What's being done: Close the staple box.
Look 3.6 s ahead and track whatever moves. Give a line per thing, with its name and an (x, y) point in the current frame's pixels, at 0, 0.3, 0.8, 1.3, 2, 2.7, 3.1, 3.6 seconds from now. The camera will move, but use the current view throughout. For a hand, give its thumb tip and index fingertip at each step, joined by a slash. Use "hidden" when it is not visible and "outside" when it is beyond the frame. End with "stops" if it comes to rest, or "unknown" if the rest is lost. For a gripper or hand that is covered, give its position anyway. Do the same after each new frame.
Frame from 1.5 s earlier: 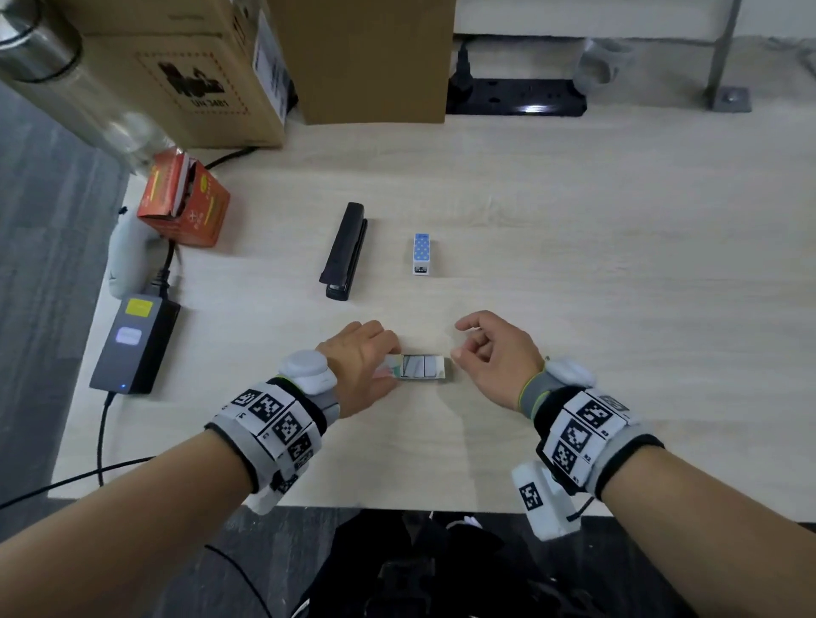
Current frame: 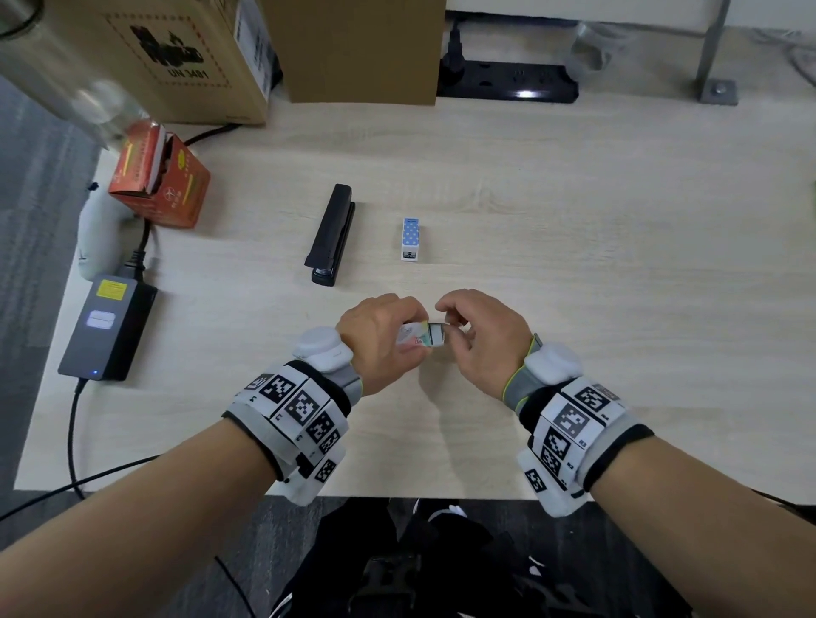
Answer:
small white and green staple box: (420, 335) (419, 326) (421, 318) (425, 318) (429, 313) (424, 309) (450, 310) (495, 261)
left hand: (425, 346)/(423, 325) (431, 335)/(430, 313) (431, 331)/(432, 305) (436, 333)/(434, 308) (440, 327)/(437, 302) (434, 315)/(430, 291) (443, 312)/(461, 293) (428, 318)/(428, 291)
right hand: (452, 329)/(440, 310) (447, 323)/(438, 305) (448, 321)/(443, 301) (452, 323)/(443, 311) (448, 305)/(462, 286) (444, 308)/(443, 293) (444, 319)/(452, 285) (486, 257)/(510, 243)

